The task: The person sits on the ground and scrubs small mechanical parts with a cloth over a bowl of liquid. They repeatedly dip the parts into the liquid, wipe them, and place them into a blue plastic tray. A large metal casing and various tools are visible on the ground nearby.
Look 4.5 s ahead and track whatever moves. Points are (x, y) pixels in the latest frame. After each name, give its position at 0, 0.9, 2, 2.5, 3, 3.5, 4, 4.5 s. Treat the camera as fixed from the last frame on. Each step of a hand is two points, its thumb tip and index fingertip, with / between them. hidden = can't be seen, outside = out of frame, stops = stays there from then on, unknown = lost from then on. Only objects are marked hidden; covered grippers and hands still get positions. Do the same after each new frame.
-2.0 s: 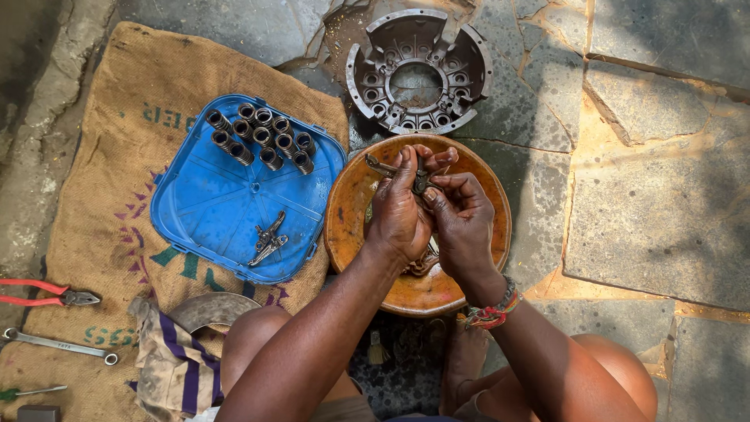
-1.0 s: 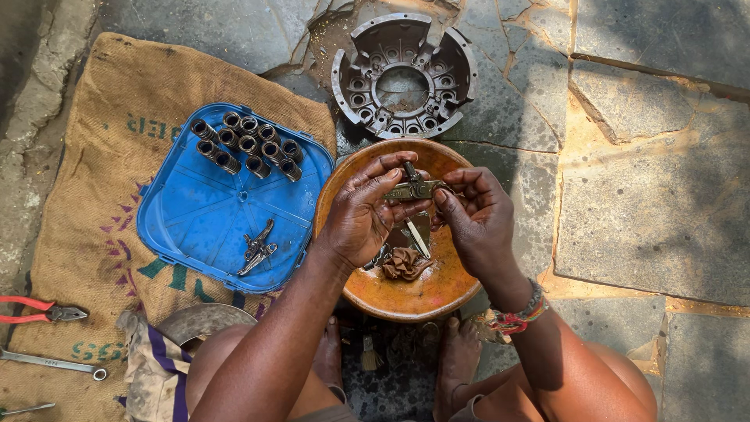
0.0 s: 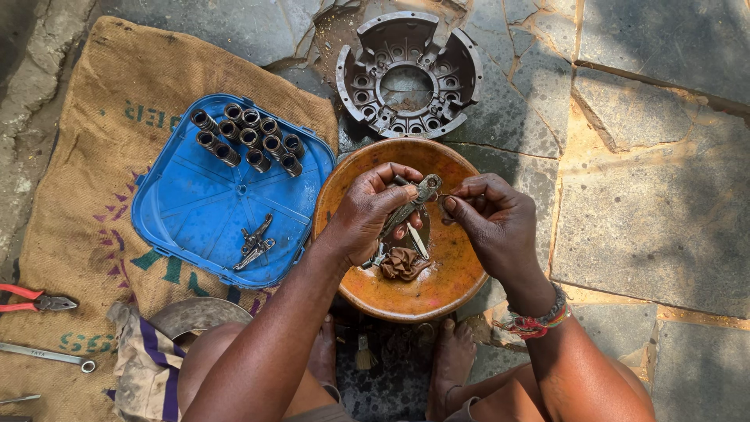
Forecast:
metal clutch lever with bolt: (415, 199) (425, 204) (428, 212) (433, 223) (449, 217) (434, 214) (422, 215) (418, 210)
thin metal pick: (442, 196) hidden hidden hidden (470, 205) (452, 204) (434, 203) hidden
left hand: (413, 189)/(419, 180) (425, 197)/(426, 195) (430, 204)/(423, 205) (435, 209)/(427, 204) (442, 215)/(432, 209) (436, 214)/(426, 209) (432, 216)/(420, 212) (425, 211)/(413, 208)
right hand: (449, 202)/(453, 195) (439, 201)/(446, 194) (439, 199)/(447, 191) (441, 200)/(450, 186) (479, 178)/(481, 173) (443, 199)/(438, 196) (442, 186)/(435, 185) (441, 190)/(433, 189)

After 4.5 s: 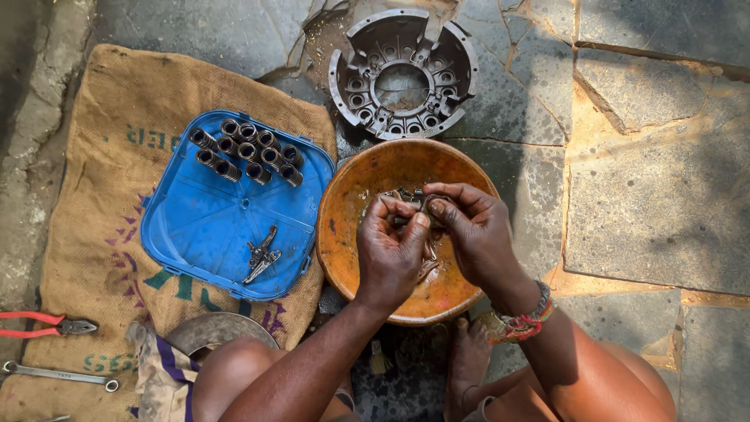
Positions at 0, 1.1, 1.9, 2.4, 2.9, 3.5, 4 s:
metal clutch lever with bolt: (417, 216) (428, 215) (433, 219) (438, 224) (436, 217) (432, 215) (428, 223)
thin metal pick: hidden hidden (433, 208) (441, 211) (448, 204) (456, 195) (452, 212)
left hand: (424, 216)/(412, 214) (427, 220)/(415, 219) (434, 221)/(420, 218) (441, 225)/(428, 221) (429, 223)/(418, 215) (425, 227)/(418, 212) (430, 234)/(423, 219)
right hand: (439, 195)/(432, 194) (443, 201)/(436, 197) (444, 198)/(438, 195) (443, 195)/(439, 199) (465, 186)/(451, 188) (461, 193)/(453, 189) (449, 217)/(449, 207)

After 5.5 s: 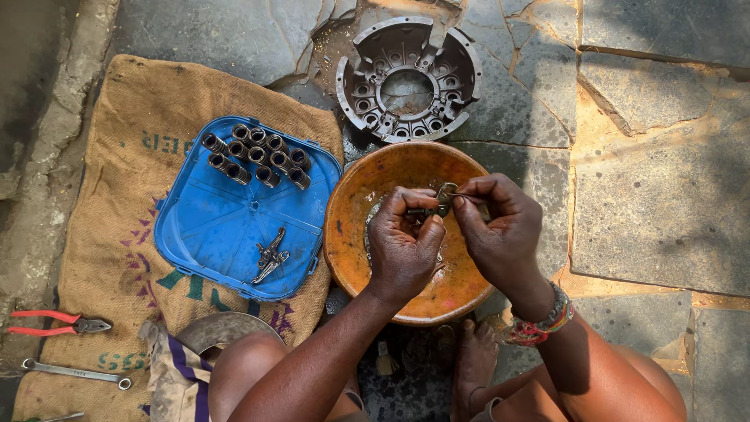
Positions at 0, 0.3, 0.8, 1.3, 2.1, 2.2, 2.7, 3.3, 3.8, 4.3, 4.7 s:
metal clutch lever with bolt: (441, 205) (429, 201) (440, 203) (413, 205) (422, 210) (418, 214) (410, 216) (406, 218) (375, 198) (379, 200) (367, 202)
brown cleaning rag: (431, 267) (431, 267) (431, 267) (431, 267) (431, 267) (431, 267) (431, 267) (431, 267) (431, 267) (383, 241) (388, 217)
thin metal pick: (462, 196) (459, 199) (455, 204) (436, 208) (430, 214) hidden hidden hidden hidden hidden hidden
left hand: (439, 218)/(433, 209) (427, 211)/(421, 203) (438, 217)/(432, 206) (397, 202)/(396, 191) (414, 199)/(414, 175) (405, 194)/(414, 180) (394, 190)/(413, 185) (389, 182)/(410, 181) (348, 169)/(367, 168) (368, 173)/(372, 173) (357, 172)/(363, 174)
right hand: (458, 200)/(461, 195) (437, 218)/(437, 212) (459, 206)/(463, 202) (439, 214)/(441, 212) (434, 219)/(436, 217) (427, 224)/(429, 222) (419, 236)/(426, 238) (428, 241)/(433, 244) (422, 259)/(423, 258) (414, 250)/(412, 244) (419, 252)/(416, 240)

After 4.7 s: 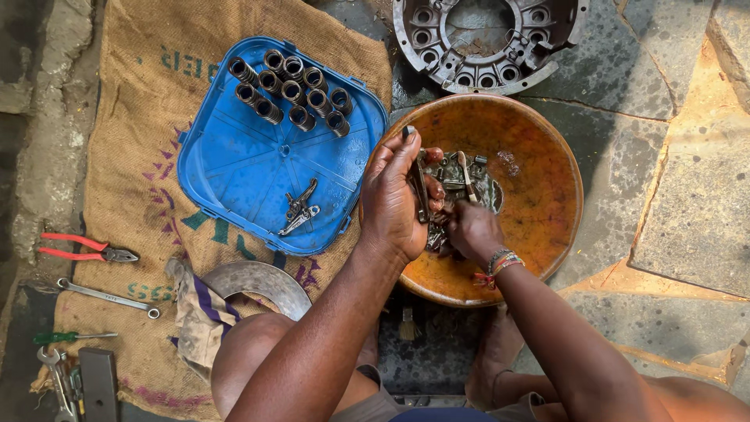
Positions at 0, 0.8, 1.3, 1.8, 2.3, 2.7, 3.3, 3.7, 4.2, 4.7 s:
metal clutch lever with bolt: (417, 178) (458, 178) (460, 185) (442, 196) (435, 179) (432, 179) (450, 188) (446, 162) (460, 192) (452, 180)
brown cleaning rag: (451, 229) (455, 204) (455, 221) (475, 254) (486, 224) (497, 197) (459, 246) (452, 210) (493, 199) (504, 210)
left hand: (410, 137)/(416, 138) (451, 152)/(460, 147) (447, 153)/(458, 149) (422, 148)/(424, 143) (412, 138)/(451, 132) (413, 137)/(441, 133) (426, 143)/(446, 136) (442, 139)/(445, 124) (453, 154)/(465, 134) (436, 146)/(462, 144)
right hand: (460, 222)/(459, 206) (478, 166)/(477, 159) (472, 165)/(471, 159) (479, 223)/(475, 211) (451, 226)/(451, 212) (486, 201)/(487, 178) (469, 221)/(468, 210) (478, 195)/(485, 184) (508, 165)/(510, 161) (440, 236)/(446, 222)

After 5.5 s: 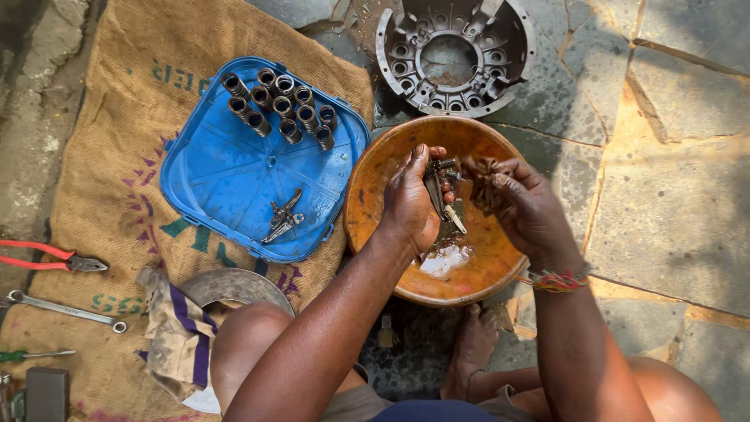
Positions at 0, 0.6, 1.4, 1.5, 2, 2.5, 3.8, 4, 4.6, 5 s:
metal clutch lever with bolt: (435, 184) (450, 197) (466, 187) (466, 186) (449, 183) (456, 174) (455, 178) (459, 178) (459, 168) (461, 166)
brown cleaning rag: (485, 182) (475, 187) (491, 166) (489, 167) (505, 155) (517, 153) (515, 163) (513, 173) (485, 193) (488, 182)
left hand: (420, 145)/(439, 153) (451, 163)/(455, 172) (477, 190)/(479, 172) (479, 185)/(475, 174) (444, 165)/(447, 160) (463, 190)/(461, 169) (450, 197)/(459, 167) (457, 196)/(467, 161) (452, 185)/(452, 153) (456, 188)/(451, 155)
right hand: (499, 181)/(498, 174) (475, 188)/(477, 180) (489, 152)/(488, 162) (485, 152)/(486, 160) (512, 152)/(522, 146) (522, 148)/(516, 136) (512, 171)/(510, 148) (492, 175)/(488, 166) (472, 186)/(477, 188) (486, 173)/(479, 163)

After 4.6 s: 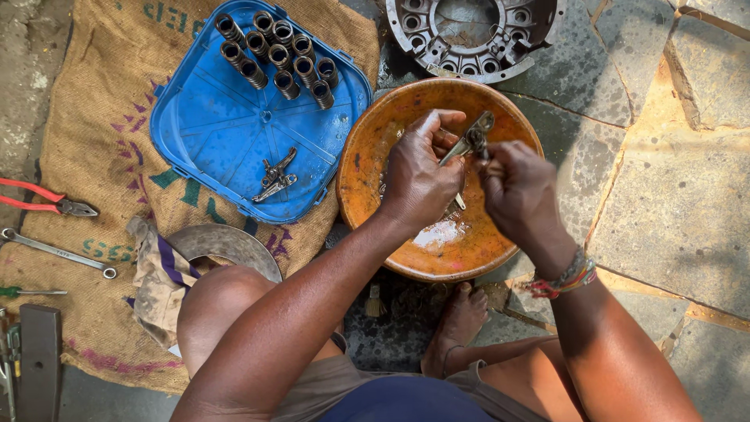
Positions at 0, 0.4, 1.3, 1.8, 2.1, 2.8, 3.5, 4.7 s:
metal clutch lever with bolt: (468, 140) (471, 138) (462, 142) (458, 150) (469, 164) (462, 170) (467, 167) (462, 148)
brown cleaning rag: (493, 170) (498, 158) (502, 160) (497, 171) (543, 143) (517, 165) (520, 159) (506, 158)
left hand: (458, 158)/(462, 123) (461, 162)/(460, 124) (456, 163)/(458, 131) (459, 171)/(454, 137) (464, 177)/(462, 149) (454, 173)/(459, 163) (456, 170)/(463, 162) (451, 159)/(453, 142)
right hand: (480, 161)/(485, 164) (497, 148)/(491, 136) (488, 145)/(492, 139) (481, 165)/(486, 161) (507, 150)/(517, 129) (498, 171)/(488, 159) (494, 161)/(498, 156) (486, 148)/(491, 159)

